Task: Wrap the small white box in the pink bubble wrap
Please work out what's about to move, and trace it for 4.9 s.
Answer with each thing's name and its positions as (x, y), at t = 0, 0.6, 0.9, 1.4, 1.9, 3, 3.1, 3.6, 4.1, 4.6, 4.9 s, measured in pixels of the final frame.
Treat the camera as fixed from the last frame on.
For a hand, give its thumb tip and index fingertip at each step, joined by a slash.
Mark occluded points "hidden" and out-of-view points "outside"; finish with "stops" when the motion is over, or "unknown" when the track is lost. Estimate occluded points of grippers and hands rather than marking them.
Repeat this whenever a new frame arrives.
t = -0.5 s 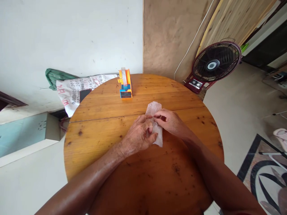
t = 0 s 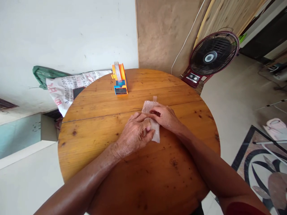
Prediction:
left hand: (152, 130)/(148, 132) (153, 130)/(149, 135) (153, 130)/(149, 135) (153, 131)/(149, 133) (153, 130)/(149, 134) (152, 130)/(149, 135) (152, 131)/(150, 134) (153, 130)/(155, 129) (153, 131)/(155, 131) (153, 132)/(155, 129) (151, 130)/(155, 126)
right hand: (149, 114)/(150, 115) (157, 108)/(152, 109) (155, 115)/(143, 115) (156, 113)/(149, 115) (153, 115)/(147, 115) (152, 107)/(154, 109) (152, 107)/(155, 110) (151, 106)/(155, 109) (151, 106)/(155, 109) (154, 105)/(153, 103) (152, 107)/(151, 104)

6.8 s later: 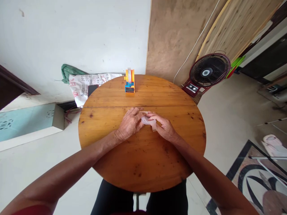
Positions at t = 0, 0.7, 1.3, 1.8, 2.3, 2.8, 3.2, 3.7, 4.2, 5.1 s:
left hand: (144, 120)/(147, 115) (148, 115)/(147, 118) (147, 118)/(150, 118) (145, 123)/(150, 119) (140, 122)/(147, 119) (138, 125)/(146, 119) (145, 125)/(146, 117) (148, 118)/(150, 120) (150, 126)/(153, 119) (150, 125)/(153, 118)
right hand: (151, 121)/(148, 121) (153, 123)/(152, 123) (149, 124)/(148, 122) (155, 125)/(156, 117) (153, 126)/(148, 124) (153, 127)/(147, 125) (154, 128)/(147, 123) (150, 128)/(152, 118) (151, 126)/(151, 115) (151, 126)/(153, 113)

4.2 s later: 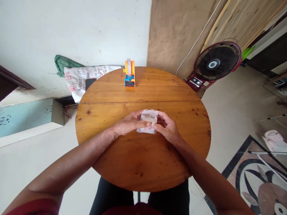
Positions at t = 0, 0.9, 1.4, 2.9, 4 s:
pink bubble wrap sheet: (148, 121) (147, 121) (146, 122) (147, 121) (142, 120)
right hand: (153, 125)/(153, 112) (153, 125)/(155, 110) (154, 125)/(155, 110) (157, 123)/(158, 109) (151, 114)/(147, 119)

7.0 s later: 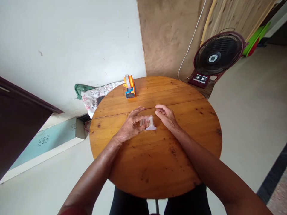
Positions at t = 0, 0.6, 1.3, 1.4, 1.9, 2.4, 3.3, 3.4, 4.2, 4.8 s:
left hand: (149, 126)/(151, 119) (146, 126)/(147, 117) (149, 128)/(146, 111) (149, 129)/(148, 112) (148, 122)/(149, 119) (144, 120)/(146, 120) (140, 120)/(143, 115) (139, 120)/(143, 112) (144, 124)/(148, 115) (145, 125)/(149, 111)
right hand: (156, 112)/(155, 108) (154, 116)/(152, 109) (153, 127)/(148, 112) (153, 127)/(148, 112) (154, 127)/(147, 112) stops

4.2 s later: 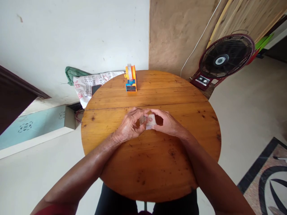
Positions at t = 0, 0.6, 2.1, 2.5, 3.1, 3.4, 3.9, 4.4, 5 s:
left hand: (145, 122)/(152, 113) (147, 124)/(153, 108) (147, 126)/(148, 116) (144, 126)/(146, 119) (144, 118)/(143, 112) (149, 120)/(146, 112) (147, 120)/(147, 110) (144, 116)/(144, 111) (148, 120)/(148, 113)
right hand: (154, 125)/(148, 111) (153, 126)/(148, 111) (152, 125)/(147, 110) (150, 125)/(145, 114) (157, 124)/(152, 109) (153, 127)/(148, 111) (151, 127)/(148, 112) (158, 116)/(156, 115) (151, 123)/(149, 120)

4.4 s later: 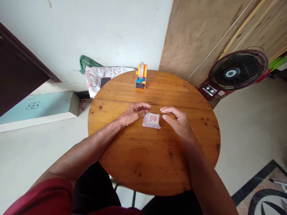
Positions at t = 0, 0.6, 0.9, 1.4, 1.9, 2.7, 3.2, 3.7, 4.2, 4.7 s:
pink bubble wrap sheet: (152, 121) (151, 123) (152, 123) (151, 122) (154, 123) (154, 126) (153, 118) (157, 115) (158, 110) (156, 114)
small white box with red print: (153, 119) (152, 120) (153, 121) (153, 121) (154, 126) hidden hidden (150, 126) (151, 119) (148, 122)
left hand: (151, 112)/(150, 108) (154, 117)/(154, 111) (154, 117)/(155, 112) (151, 116)/(153, 111) (149, 122)/(156, 113) (152, 119)/(155, 121) (151, 116)/(156, 109) (147, 106)/(152, 104) (149, 108)/(148, 105) (149, 105)/(146, 108)
right hand: (163, 115)/(162, 114) (156, 121)/(155, 118) (156, 122)/(154, 119) (157, 117)/(155, 119) (166, 111)/(164, 113) (176, 105)/(174, 107) (159, 114)/(158, 111) (172, 106)/(168, 109) (171, 105)/(169, 108) (172, 105)/(168, 106)

